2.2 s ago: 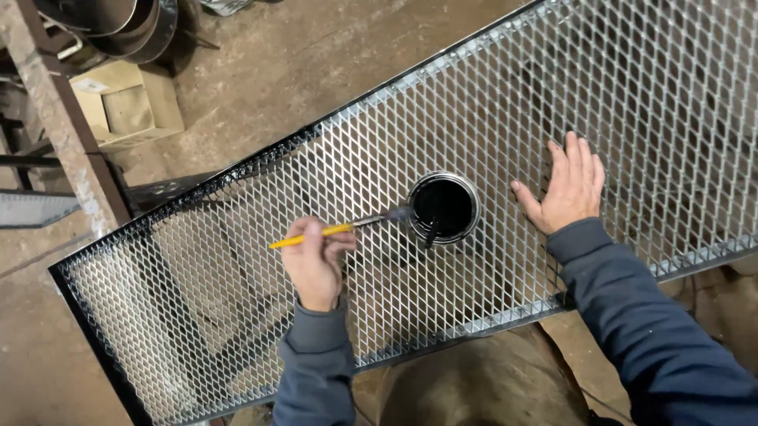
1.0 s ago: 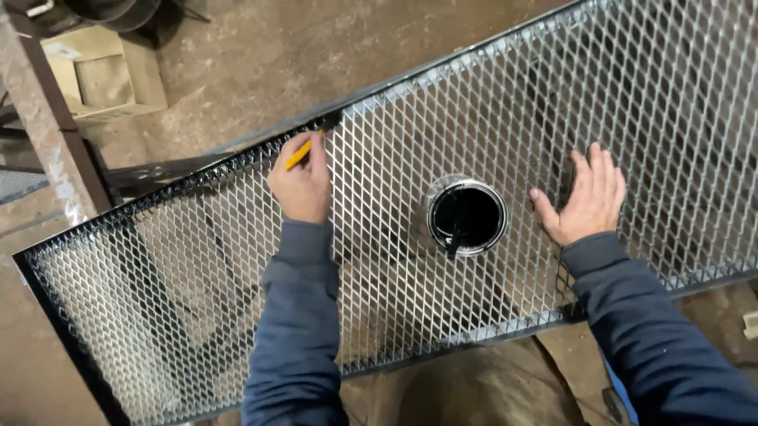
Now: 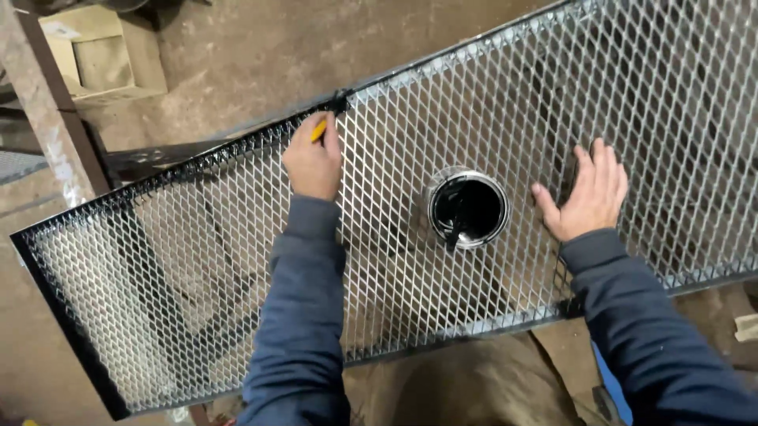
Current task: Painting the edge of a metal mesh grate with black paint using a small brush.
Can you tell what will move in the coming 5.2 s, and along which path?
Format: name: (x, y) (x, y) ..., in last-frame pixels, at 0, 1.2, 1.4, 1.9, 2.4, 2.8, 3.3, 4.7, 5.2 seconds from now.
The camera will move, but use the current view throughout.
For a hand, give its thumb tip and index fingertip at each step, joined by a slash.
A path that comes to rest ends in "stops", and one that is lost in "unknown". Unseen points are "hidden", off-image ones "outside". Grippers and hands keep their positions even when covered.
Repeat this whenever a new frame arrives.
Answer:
small paintbrush with yellow handle: (327, 120) (323, 119) (340, 135) (312, 128) (300, 128) (298, 133) (300, 143) (336, 151) (312, 169)
left hand: (329, 122)/(324, 118) (330, 116)/(324, 111) (346, 134)/(338, 128) (310, 128)/(306, 128) (302, 127)/(298, 128) (299, 129)/(296, 128) (295, 138)/(293, 136) (341, 168)/(336, 147) (318, 174)/(313, 154)

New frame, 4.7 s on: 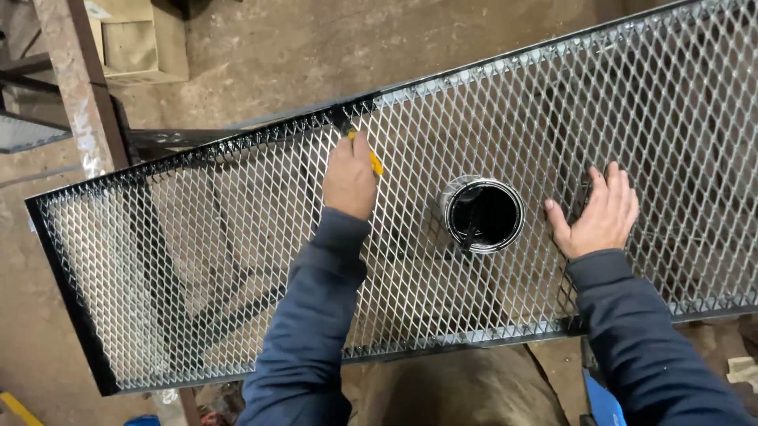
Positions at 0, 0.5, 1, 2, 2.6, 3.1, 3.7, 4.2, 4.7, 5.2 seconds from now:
small paintbrush with yellow handle: (359, 142) (335, 156) (340, 141) (342, 108) (314, 102) (336, 133) (335, 141) (342, 164) (341, 133) (275, 146)
left hand: (362, 159)/(359, 138) (340, 162)/(337, 142) (343, 154)/(339, 137) (343, 119)/(342, 109) (323, 99)/(310, 108) (341, 133)/(337, 123) (339, 138)/(330, 128) (335, 157)/(334, 139) (345, 146)/(350, 128) (280, 144)/(279, 133)

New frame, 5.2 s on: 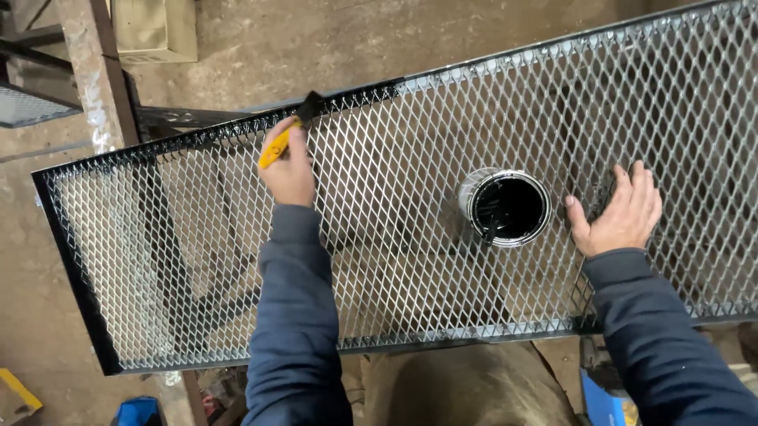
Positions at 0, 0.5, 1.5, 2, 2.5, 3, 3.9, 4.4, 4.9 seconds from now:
small paintbrush with yellow handle: (290, 133) (350, 134) (381, 142) (487, 214) (483, 197) (482, 198) (352, 164) (370, 100) (383, 95)
left hand: (295, 130)/(295, 119) (361, 136)/(346, 117) (374, 152)/(376, 132) (490, 227)/(490, 206) (487, 206)/(484, 189) (487, 206)/(484, 188) (331, 167)/(342, 160) (372, 97)/(368, 93) (390, 92)/(386, 88)
right hand: (570, 199)/(622, 172) (574, 198)/(627, 173) (566, 195)/(618, 165) (561, 197)/(611, 166) (559, 194)/(608, 163) (558, 195)/(608, 164) (556, 193)/(607, 161) (559, 202)/(609, 170) (560, 200)/(612, 170)

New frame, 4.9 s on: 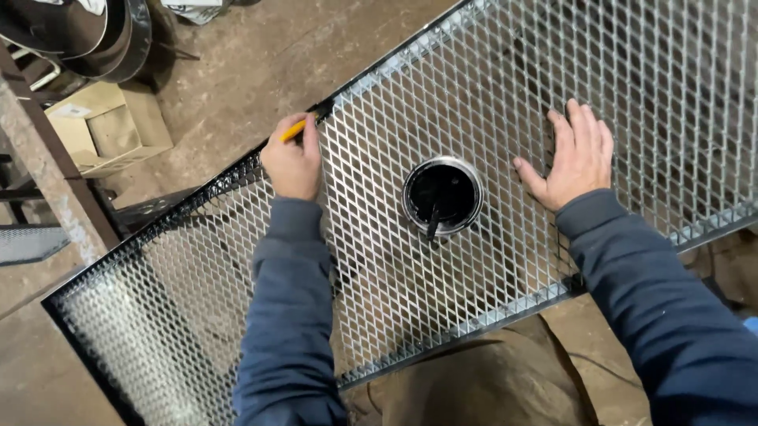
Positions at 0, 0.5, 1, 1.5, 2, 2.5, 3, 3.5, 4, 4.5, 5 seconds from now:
small paintbrush with yellow handle: (304, 123) (312, 117) (323, 105) (325, 115) (329, 110) (326, 110) (317, 97) (314, 100) (307, 114) (308, 117) (302, 121)
left hand: (309, 119)/(305, 116) (315, 111)/(312, 110) (329, 100)/(322, 102) (331, 113)/(325, 110) (336, 106)/(329, 101) (331, 107)/(325, 102) (326, 94)/(318, 99) (320, 98)/(313, 101) (314, 110)/(309, 109) (313, 113)/(306, 119) (307, 116)/(302, 118)

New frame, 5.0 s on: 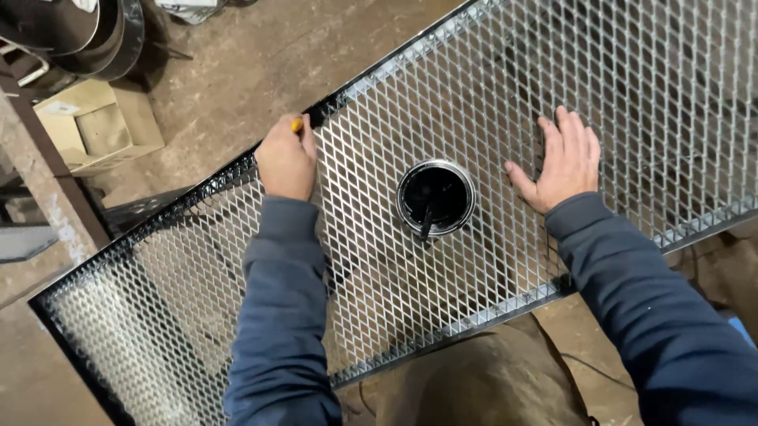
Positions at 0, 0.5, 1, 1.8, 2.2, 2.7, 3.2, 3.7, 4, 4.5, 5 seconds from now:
small paintbrush with yellow handle: (302, 122) (300, 139) (312, 151) (331, 117) (342, 112) (440, 212) (441, 191) (439, 190) (433, 192) (372, 194) (366, 106)
left hand: (307, 118)/(302, 119) (305, 132)/(296, 126) (316, 156)/(306, 140) (335, 114)/(329, 110) (346, 111)/(341, 104) (441, 227)/(429, 212) (447, 200)/(436, 184) (447, 195)/(436, 180) (439, 201)/(426, 187) (335, 211)/(359, 203) (368, 107)/(361, 101)
right hand: (513, 163)/(550, 117) (515, 161)/(552, 115) (520, 163)/(557, 117) (524, 169)/(560, 117) (525, 170)/(562, 116) (524, 170)/(559, 120) (524, 170)/(561, 120) (525, 170)/(560, 120) (525, 170)/(559, 119) (525, 172)/(562, 122) (528, 175)/(566, 123)

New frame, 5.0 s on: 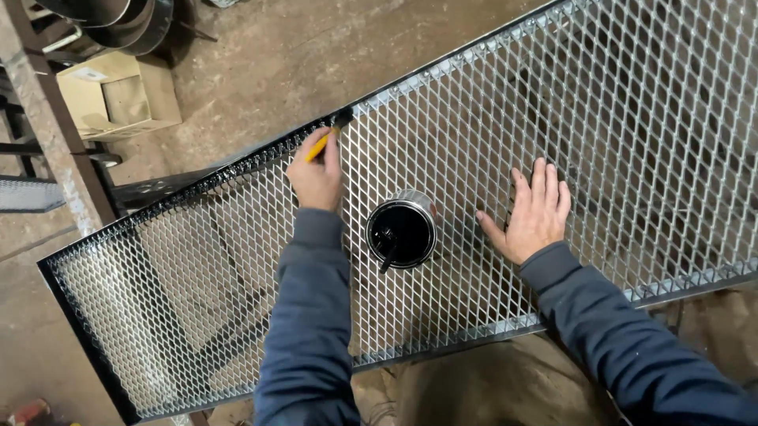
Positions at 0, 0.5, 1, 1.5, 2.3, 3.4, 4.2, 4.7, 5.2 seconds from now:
small paintbrush with yellow handle: (329, 135) (341, 128) (349, 121) (341, 128) (321, 143) (326, 147) (305, 173) (311, 162) (324, 155)
left hand: (330, 136)/(325, 129) (345, 129)/(340, 122) (353, 121)/(347, 112) (345, 129)/(338, 121) (329, 153)/(318, 135) (331, 147)/(325, 138) (308, 172)/(302, 163) (321, 169)/(308, 156) (332, 159)/(323, 146)

